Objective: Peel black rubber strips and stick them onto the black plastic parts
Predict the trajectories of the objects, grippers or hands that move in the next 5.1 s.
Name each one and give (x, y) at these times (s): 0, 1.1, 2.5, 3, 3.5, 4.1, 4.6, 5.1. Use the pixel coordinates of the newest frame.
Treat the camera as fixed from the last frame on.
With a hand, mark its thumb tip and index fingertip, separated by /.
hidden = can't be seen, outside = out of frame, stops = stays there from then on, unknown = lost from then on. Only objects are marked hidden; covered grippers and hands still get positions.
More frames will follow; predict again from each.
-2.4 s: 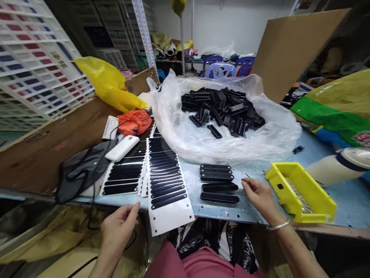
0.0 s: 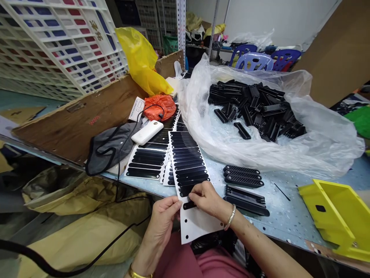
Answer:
white backing sheet of black strips: (191, 182) (188, 169) stops
black rubber strip: (191, 195) (268, 203) (261, 184) (280, 187) (282, 180) (279, 191) (271, 194) (269, 191)
left hand: (185, 201)/(184, 206) (237, 188)/(232, 196) (250, 187)/(243, 185) (234, 183)/(226, 186) (233, 187)/(231, 184) (232, 187)/(231, 183) (232, 190)/(231, 185) (230, 187)/(230, 186)
right hand: (189, 195)/(190, 203) (294, 223)/(279, 215) (273, 190)/(268, 192) (277, 194)/(270, 192) (280, 193)/(273, 192) (278, 200)/(274, 197) (278, 203)/(272, 199) (274, 200)/(269, 198)

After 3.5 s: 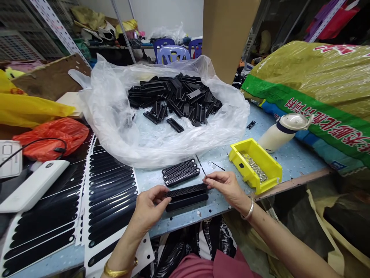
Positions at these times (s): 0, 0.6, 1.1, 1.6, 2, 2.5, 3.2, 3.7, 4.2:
black rubber strip: (202, 168) (205, 178) (198, 187) (198, 183) (199, 178) (210, 172) (220, 171) (218, 175) (214, 174)
right hand: (205, 180)/(204, 179) (209, 185)/(208, 183) (208, 190)/(203, 188) (206, 188)/(203, 188) (205, 185)/(203, 184) (218, 176)/(216, 175) (227, 178)/(225, 178) (225, 183)/(224, 183) (220, 184)/(219, 184)

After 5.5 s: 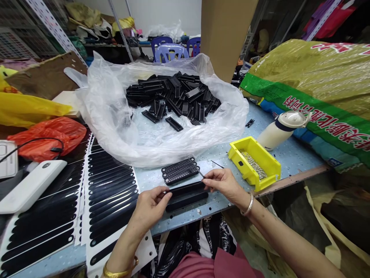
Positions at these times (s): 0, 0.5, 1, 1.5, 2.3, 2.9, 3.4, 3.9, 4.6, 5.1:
black rubber strip: (202, 175) (202, 166) (189, 176) (178, 183) stops
black perforated plastic part: (182, 176) (182, 176) (180, 183) (178, 186) stops
left hand: (171, 191)/(171, 193) (168, 188)/(166, 189) (165, 188)/(166, 185) (166, 189)/(167, 183) (166, 189)/(166, 183) (167, 188)/(167, 183) (167, 188)/(167, 183) (167, 188)/(167, 183) (167, 188)/(167, 183) (164, 184)/(166, 183)
right hand: (202, 181)/(204, 181) (206, 175)/(205, 173) (200, 177)/(197, 177) (191, 180)/(190, 183) (190, 180)/(192, 183) (192, 179)/(195, 185) stops

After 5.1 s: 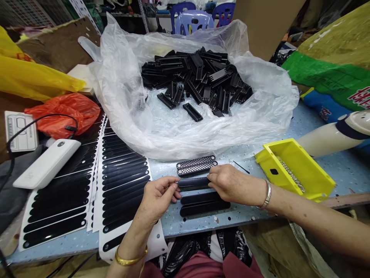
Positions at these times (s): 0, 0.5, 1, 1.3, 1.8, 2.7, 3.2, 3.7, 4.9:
black perforated plastic part: (194, 185) (195, 185) (195, 185) (195, 185) (198, 186) (199, 186) (200, 183) (198, 187) (201, 184)
left hand: (180, 183)/(181, 180) (183, 178)/(182, 182) (184, 180)/(182, 180) (185, 179)/(183, 181) (186, 179)/(183, 182) (186, 179)/(183, 182) (185, 179)/(182, 182) (185, 181)/(182, 182) (196, 176)/(181, 180)
right hand: (212, 183)/(215, 187) (212, 184)/(214, 187) (212, 183)/(214, 186) (211, 183)/(214, 186) (210, 183)/(210, 184) (211, 183)/(206, 177) (216, 180)/(214, 172) (204, 175)/(218, 180) (215, 172)/(218, 186)

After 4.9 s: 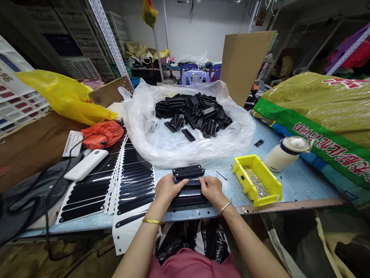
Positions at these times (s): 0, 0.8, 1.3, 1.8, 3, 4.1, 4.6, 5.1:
white backing sheet of black strips: (136, 192) (136, 192) (136, 192) (136, 192) (141, 195) (147, 209) (147, 207) (148, 203)
black rubber strip: (136, 201) (136, 201) (136, 201) (136, 201) (136, 201) (129, 216) (131, 209) (169, 180)
left hand: (186, 179)/(175, 183) (170, 181)/(168, 194) (181, 190)/(175, 193) (174, 182)/(173, 180) (116, 231)/(117, 242) (115, 222)/(122, 225) (118, 220)/(126, 222) (119, 219)/(118, 222)
right hand: (200, 177)/(203, 189) (207, 179)/(208, 189) (206, 183)/(205, 189) (205, 175)/(206, 175) (147, 221)/(145, 228) (124, 232)/(137, 224) (128, 215)/(135, 218) (185, 171)/(186, 171)

